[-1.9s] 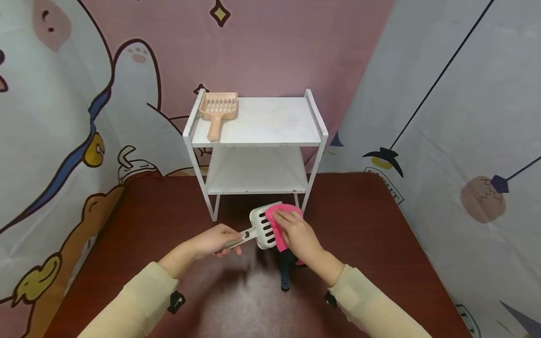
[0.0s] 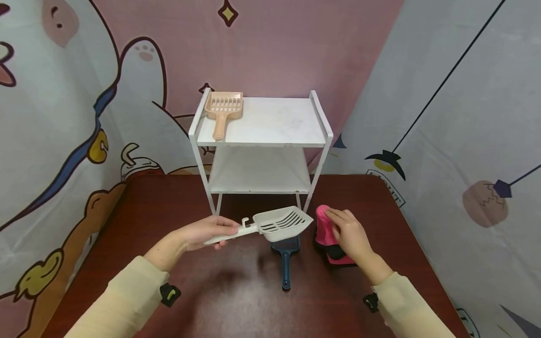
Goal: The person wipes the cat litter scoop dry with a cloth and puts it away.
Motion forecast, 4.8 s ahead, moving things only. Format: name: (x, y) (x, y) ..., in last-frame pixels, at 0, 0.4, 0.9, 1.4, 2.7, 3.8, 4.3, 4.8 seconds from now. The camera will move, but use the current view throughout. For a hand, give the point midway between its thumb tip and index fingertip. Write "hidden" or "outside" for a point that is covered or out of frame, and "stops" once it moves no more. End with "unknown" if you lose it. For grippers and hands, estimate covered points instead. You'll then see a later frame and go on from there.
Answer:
white cat litter scoop: (270, 226) (273, 221) (275, 197) (275, 177) (267, 135) (260, 126) (261, 118) (262, 114)
left hand: (246, 234) (247, 226) (244, 203) (244, 184) (245, 148) (254, 157) (263, 144) (271, 140)

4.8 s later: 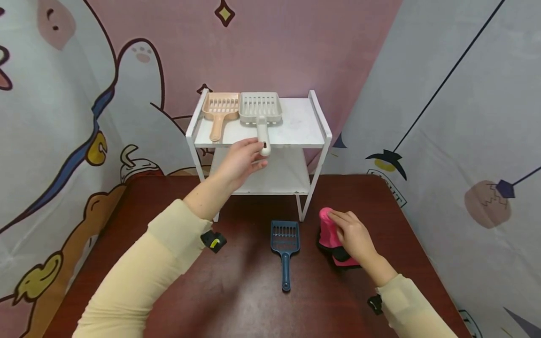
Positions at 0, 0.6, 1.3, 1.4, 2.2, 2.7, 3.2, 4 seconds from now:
left hand: (268, 141) (277, 155) (278, 145) (277, 148) (269, 204) (271, 232) (279, 251) (289, 264)

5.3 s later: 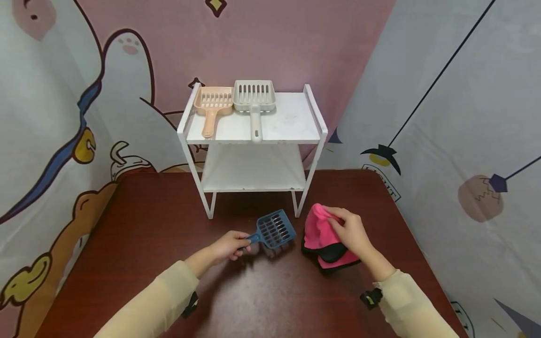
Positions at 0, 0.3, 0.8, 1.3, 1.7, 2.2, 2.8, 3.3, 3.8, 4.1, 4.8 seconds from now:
blue cat litter scoop: (270, 233) (275, 232) (279, 230) (279, 236) (272, 237) (275, 245) (277, 245) (271, 233) (266, 232) (268, 228) (270, 238)
pink and black cloth: (327, 238) (320, 243) (302, 250) (309, 244) (335, 249) (301, 242) (324, 250) (334, 244) (324, 239) (302, 239) (306, 236)
left hand: (260, 243) (262, 240) (268, 240) (265, 241) (255, 243) (266, 247) (260, 244) (255, 232) (252, 236) (260, 235) (256, 241)
right hand: (331, 214) (319, 214) (285, 236) (302, 245) (320, 225) (282, 232) (316, 229) (333, 221) (326, 215) (295, 230) (299, 220)

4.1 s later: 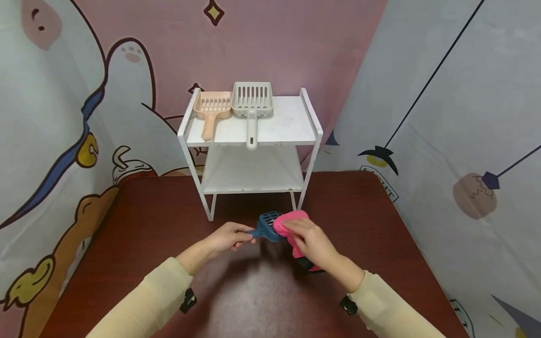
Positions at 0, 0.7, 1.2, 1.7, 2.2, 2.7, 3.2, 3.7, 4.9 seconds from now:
blue cat litter scoop: (267, 228) (268, 238) (270, 242) (273, 228) (281, 212) (283, 194) (289, 186) (286, 163) (280, 134)
pink and black cloth: (300, 238) (304, 235) (303, 247) (325, 247) (331, 247) stops
left hand: (259, 235) (255, 241) (258, 243) (256, 234) (264, 227) (269, 216) (270, 209) (271, 191) (281, 156)
right hand: (293, 229) (297, 219) (292, 225) (322, 223) (327, 221) (329, 222) stops

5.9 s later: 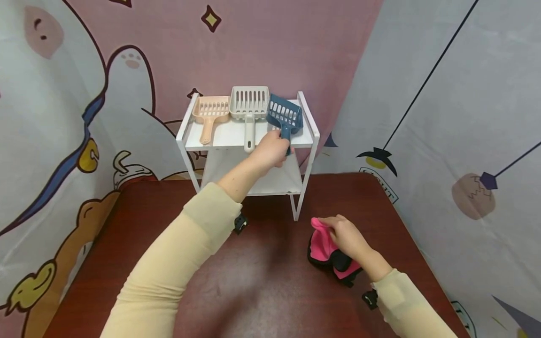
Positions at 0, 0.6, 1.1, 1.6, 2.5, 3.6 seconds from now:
blue cat litter scoop: (285, 119) (291, 115) (289, 113) (288, 107) stops
pink and black cloth: (331, 252) (334, 252) (334, 252) (335, 253) (335, 253) (298, 243)
left hand: (294, 140) (297, 127) (304, 135) (308, 133) (303, 126) (275, 131)
right hand: (329, 227) (332, 228) (331, 228) (333, 228) (333, 229) (297, 219)

